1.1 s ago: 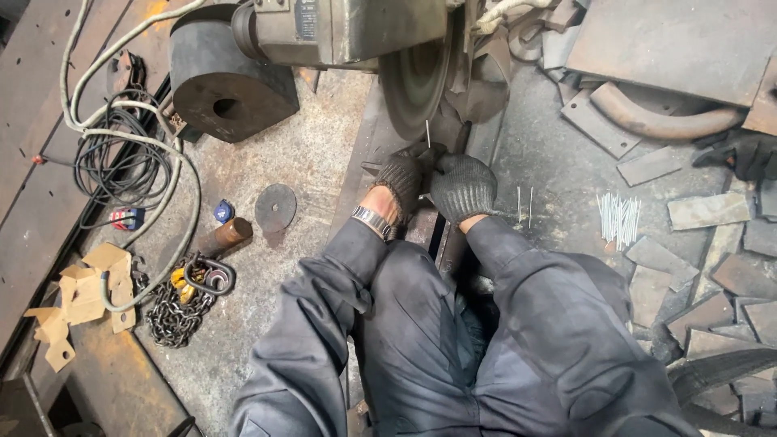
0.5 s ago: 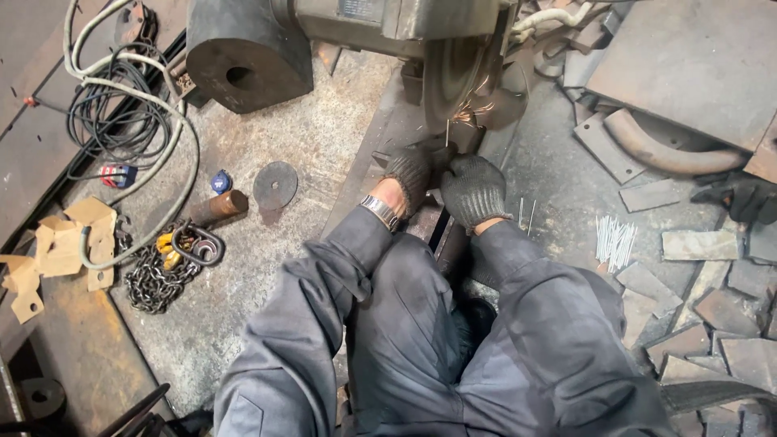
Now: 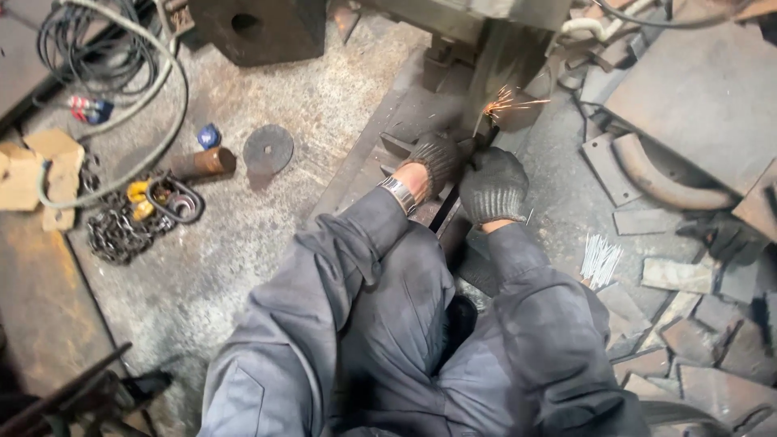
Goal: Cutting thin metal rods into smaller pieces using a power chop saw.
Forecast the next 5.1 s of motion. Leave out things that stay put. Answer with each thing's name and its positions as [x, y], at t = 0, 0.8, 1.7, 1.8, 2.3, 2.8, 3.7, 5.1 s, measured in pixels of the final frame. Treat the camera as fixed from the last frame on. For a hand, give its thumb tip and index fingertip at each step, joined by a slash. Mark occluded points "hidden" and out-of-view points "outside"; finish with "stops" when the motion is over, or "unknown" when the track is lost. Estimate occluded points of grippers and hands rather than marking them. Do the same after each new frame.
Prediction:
left hand: [467, 155]/[473, 155] [479, 137]/[474, 150] [459, 151]/[465, 137] [470, 136]/[472, 126] [482, 138]/[479, 130] stops

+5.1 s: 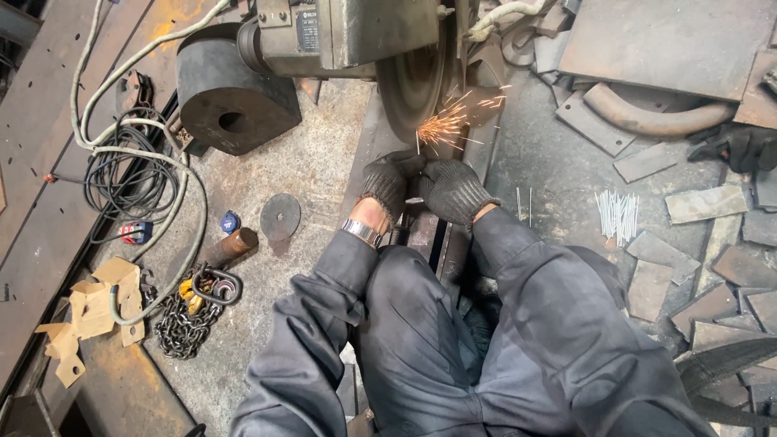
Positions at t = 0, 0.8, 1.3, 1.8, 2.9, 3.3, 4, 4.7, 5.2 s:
thin metal rod: [418, 146] [417, 148] [418, 146] [415, 145] [414, 145] [415, 143] [415, 145] [412, 142] [455, 145]
left hand: [426, 161]/[420, 153] [432, 156]/[432, 151] [417, 164]/[419, 156] [407, 169]/[414, 161] [408, 157]/[416, 150] [428, 156]/[421, 150] [412, 159]/[422, 159] [425, 158]/[417, 152] [387, 248]/[389, 227]
right hand: [420, 180]/[431, 187] [422, 176]/[437, 183] [424, 180]/[437, 188] [420, 179]/[426, 183] [418, 177]/[432, 183] [417, 176]/[428, 182] [418, 174]/[428, 179] [418, 174]/[427, 181] [454, 175]/[441, 178]

